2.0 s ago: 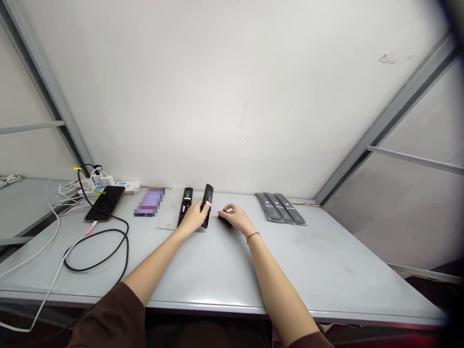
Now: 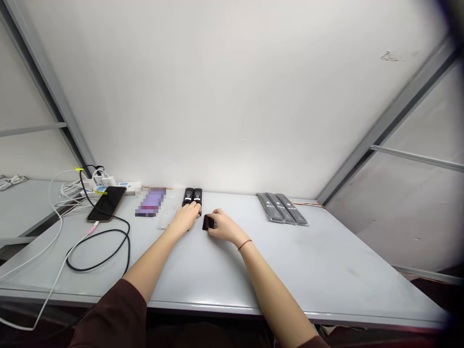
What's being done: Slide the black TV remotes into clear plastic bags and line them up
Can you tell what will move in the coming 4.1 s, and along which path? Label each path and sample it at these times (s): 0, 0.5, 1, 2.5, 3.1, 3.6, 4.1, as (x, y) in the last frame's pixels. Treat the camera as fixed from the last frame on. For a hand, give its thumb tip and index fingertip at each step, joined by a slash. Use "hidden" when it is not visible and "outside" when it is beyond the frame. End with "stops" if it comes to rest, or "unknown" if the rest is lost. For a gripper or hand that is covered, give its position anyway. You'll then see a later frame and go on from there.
black battery cover: (208, 222) (196, 225) stops
black TV remote: (269, 207) (269, 207) (269, 207) (198, 191) (200, 214) (205, 218) (211, 213)
clear plastic bag: (269, 207) (269, 207) (269, 207) (198, 191) (191, 183) (176, 183) hidden
left hand: (198, 214)/(200, 213) (184, 212)/(189, 212) (186, 213)/(188, 216) (196, 187)/(201, 189) (185, 181)/(190, 178) (170, 178)/(177, 176) unknown
right hand: (211, 230)/(205, 221) (200, 233)/(196, 224) (214, 216)/(214, 211) unknown

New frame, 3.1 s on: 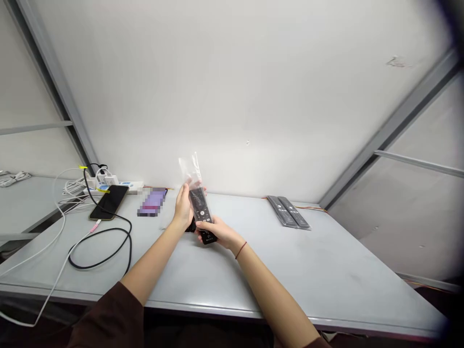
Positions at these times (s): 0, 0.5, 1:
black TV remote: (202, 215) (207, 219) (213, 214)
clear plastic bag: (194, 184) (179, 184) hidden
left hand: (188, 182)/(193, 179) (173, 179)/(180, 177) unknown
right hand: (196, 223)/(198, 226) (202, 230)/(206, 228) (210, 219)/(214, 221)

